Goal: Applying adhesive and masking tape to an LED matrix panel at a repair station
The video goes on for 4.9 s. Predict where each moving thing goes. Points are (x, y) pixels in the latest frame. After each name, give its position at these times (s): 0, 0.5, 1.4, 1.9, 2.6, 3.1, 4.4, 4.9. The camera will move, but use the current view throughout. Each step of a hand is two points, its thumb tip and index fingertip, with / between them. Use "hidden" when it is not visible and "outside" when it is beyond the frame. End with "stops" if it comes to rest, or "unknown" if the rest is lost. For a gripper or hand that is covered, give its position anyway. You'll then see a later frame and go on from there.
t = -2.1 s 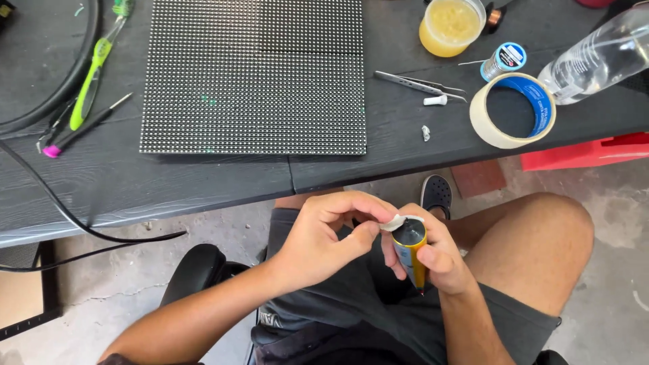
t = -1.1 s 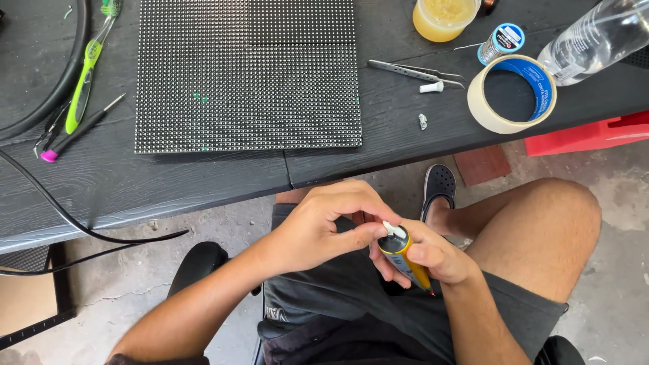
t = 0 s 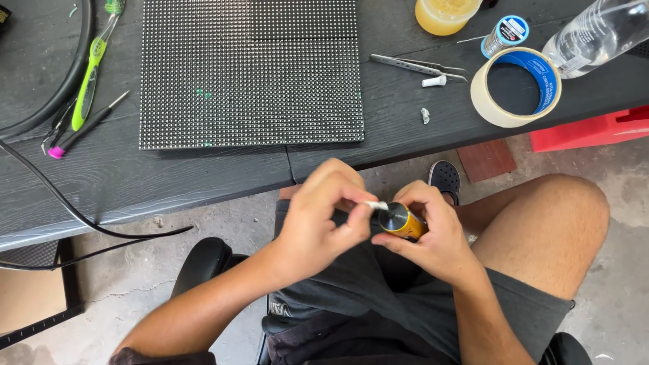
yellow adhesive tube: (403, 222) (401, 229) (403, 217) (398, 221) (406, 258) (393, 218) (396, 237) (407, 246)
twisted white tissue piece: (377, 205) (391, 208) (387, 210) (385, 221) (389, 250) (383, 207) (364, 185) (392, 223)
left hand: (370, 202)/(371, 202) (383, 211)/(388, 205) (373, 214)/(394, 203) (379, 220)/(385, 214) (382, 251)/(400, 241) (373, 209)/(375, 207) (360, 194)/(348, 186) (388, 217)/(396, 210)
right hand: (379, 237)/(400, 206) (384, 251)/(389, 211) (375, 234)/(381, 201) (367, 236)/(374, 206) (405, 260)/(393, 269) (392, 225)/(374, 204) (379, 249)/(382, 215) (409, 257)/(392, 222)

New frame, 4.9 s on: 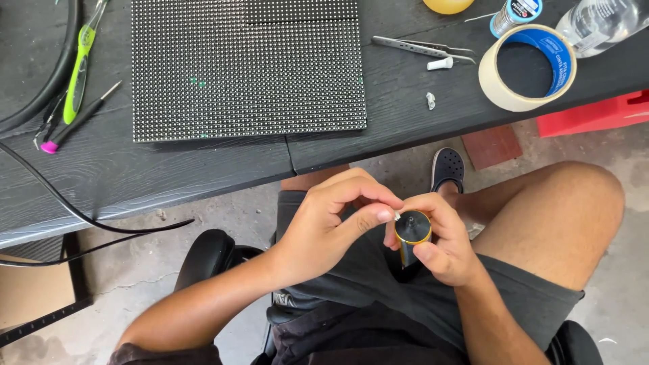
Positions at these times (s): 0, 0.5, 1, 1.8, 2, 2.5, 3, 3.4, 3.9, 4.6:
yellow adhesive tube: (412, 238) (408, 240) (401, 247) (410, 261) (422, 276) (437, 271) (538, 253) (631, 253) outside (641, 269)
twisted white tissue piece: (396, 216) (405, 219) (400, 230) hidden hidden hidden hidden hidden hidden hidden
left hand: (391, 210)/(400, 202) (401, 227)/(409, 207) (404, 244)/(405, 228) (403, 226)/(396, 225) (405, 236)/(398, 242) (377, 203)/(380, 211) (470, 231)/(468, 215) (482, 102)/(484, 97) (464, 112)/(458, 114) outside
right hand: (414, 250)/(395, 213) (415, 250)/(393, 222) (404, 256)/(385, 232) (418, 247)/(383, 240) (423, 242)/(388, 278) (457, 253)/(402, 254) (554, 282)/(502, 222) outside/(627, 209) outside/(644, 232) outside/(626, 236)

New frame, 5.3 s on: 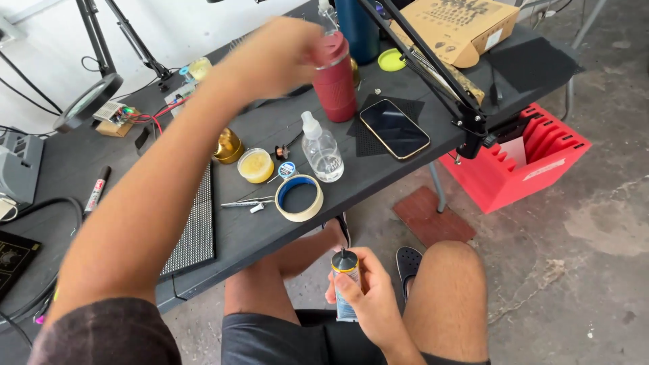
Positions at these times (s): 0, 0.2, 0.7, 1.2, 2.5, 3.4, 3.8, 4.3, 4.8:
yellow adhesive tube: (346, 286) (347, 285) (359, 279) (360, 278) (344, 293) (346, 293) (344, 294) (320, 299) (193, 323)
left hand: (311, 69)/(295, 62) (363, 74)/(379, 92) (373, 87)/(378, 84) (372, 94)/(375, 96) (369, 84)/(379, 83) (373, 83)/(379, 80) (365, 64)/(368, 70) (203, 199)/(188, 225) (178, 356)/(185, 359)
right hand: (336, 274)/(337, 266) (337, 276)/(339, 266) (346, 280)/(350, 265) (347, 278)/(350, 266) (331, 289)/(335, 274) (334, 289)/(335, 272) (331, 289)/(335, 276) (317, 286)/(317, 273) (211, 300)/(188, 305)

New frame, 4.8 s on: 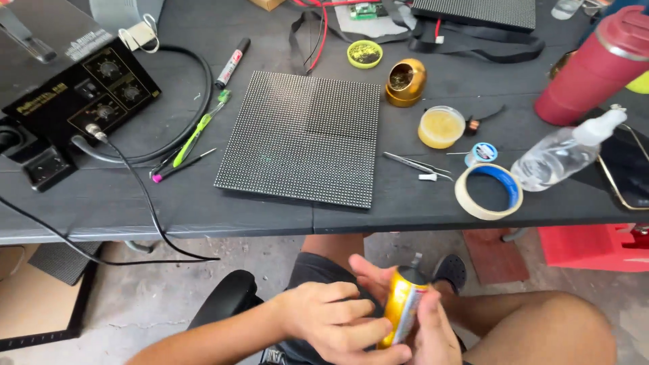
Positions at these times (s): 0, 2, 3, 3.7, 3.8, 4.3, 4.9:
yellow adhesive tube: (403, 307) (236, 200) (160, 120) (370, 183) (386, 175) (495, 228) (494, 238)
small white tube cap: (428, 177) (428, 177) (428, 177) (432, 177) (432, 177) (435, 177) (468, 191)
left hand: (383, 339)/(408, 354) (194, 203)/(203, 209) (124, 108)/(138, 100) (346, 215)/(357, 197) (369, 218)/(374, 198) (438, 172)/(429, 164) (497, 181)/(505, 177)
right hand: (435, 295)/(375, 272) (377, 219)/(358, 203) (326, 190)/(326, 159) (368, 191)/(348, 186) (369, 184)/(362, 181) (489, 244)/(504, 223) (493, 249)/(503, 228)

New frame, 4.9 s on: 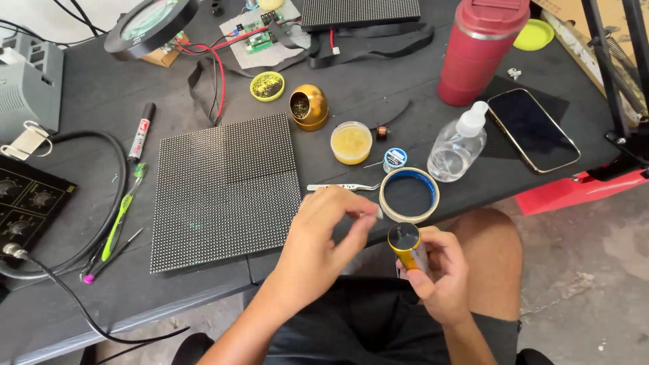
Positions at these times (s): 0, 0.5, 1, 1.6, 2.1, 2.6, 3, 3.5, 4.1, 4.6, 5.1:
yellow adhesive tube: (409, 253) (408, 261) (407, 263) (376, 215) (328, 212) (343, 236) (343, 247) (336, 287) (342, 293) stops
small white tube cap: (377, 212) (389, 231) (382, 228) (303, 253) (271, 235) (266, 213) (273, 230) (238, 260) (276, 242) (277, 251) (274, 254)
left hand: (371, 218)/(375, 213) (381, 233)/(390, 223) (371, 232)/(381, 221) (270, 271)/(280, 260) (229, 260)/(238, 245) (242, 233)/(243, 226) (219, 249)/(240, 252) (173, 303)/(206, 283) (272, 265)/(271, 258) (281, 272)/(271, 275) (275, 275)/(265, 278)
right hand: (409, 266)/(416, 240) (407, 276)/(414, 247) (404, 280)/(412, 249) (365, 242)/(377, 197) (323, 239)/(331, 200) (332, 264)/(346, 215) (334, 274)/(346, 228) (335, 309)/(329, 263) (343, 317)/(332, 267) (345, 319)/(334, 270) (344, 321)/(334, 277)

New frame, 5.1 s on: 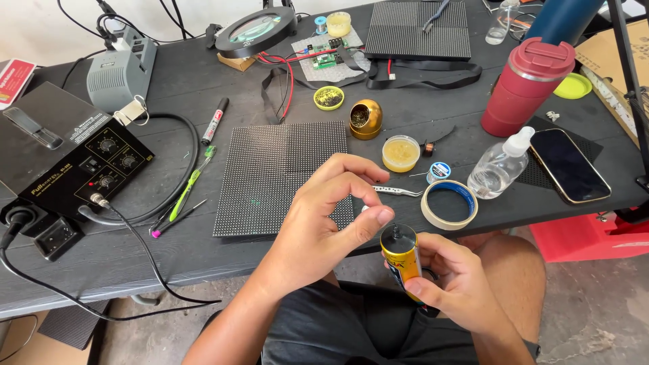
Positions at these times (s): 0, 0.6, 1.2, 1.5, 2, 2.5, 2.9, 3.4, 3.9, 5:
yellow adhesive tube: (404, 264) (400, 263) (398, 286) (402, 290) (398, 319) (393, 322) (393, 326) (399, 340) (407, 339) (373, 173)
small white tube cap: (366, 210) (364, 212) (381, 233) (390, 250) (384, 261) (379, 281) (386, 285) (399, 294) (390, 279) (359, 148)
left hand: (387, 210)/(376, 213) (387, 218)/(373, 217) (386, 239)/(402, 250) (394, 252)/(396, 255) (387, 271)/(400, 286) (380, 292)/(402, 305) (384, 303)/(408, 301) (394, 294)/(423, 321) (393, 288)/(409, 321) (359, 242)/(360, 215)
right hand: (406, 281)/(397, 249) (403, 283)/(399, 244) (414, 287)/(377, 272) (416, 294)/(381, 280) (420, 296)/(362, 306) (413, 319)/(375, 300) (415, 319)/(373, 298) (390, 349)/(382, 351) (412, 308)/(378, 347) (359, 183)/(381, 160)

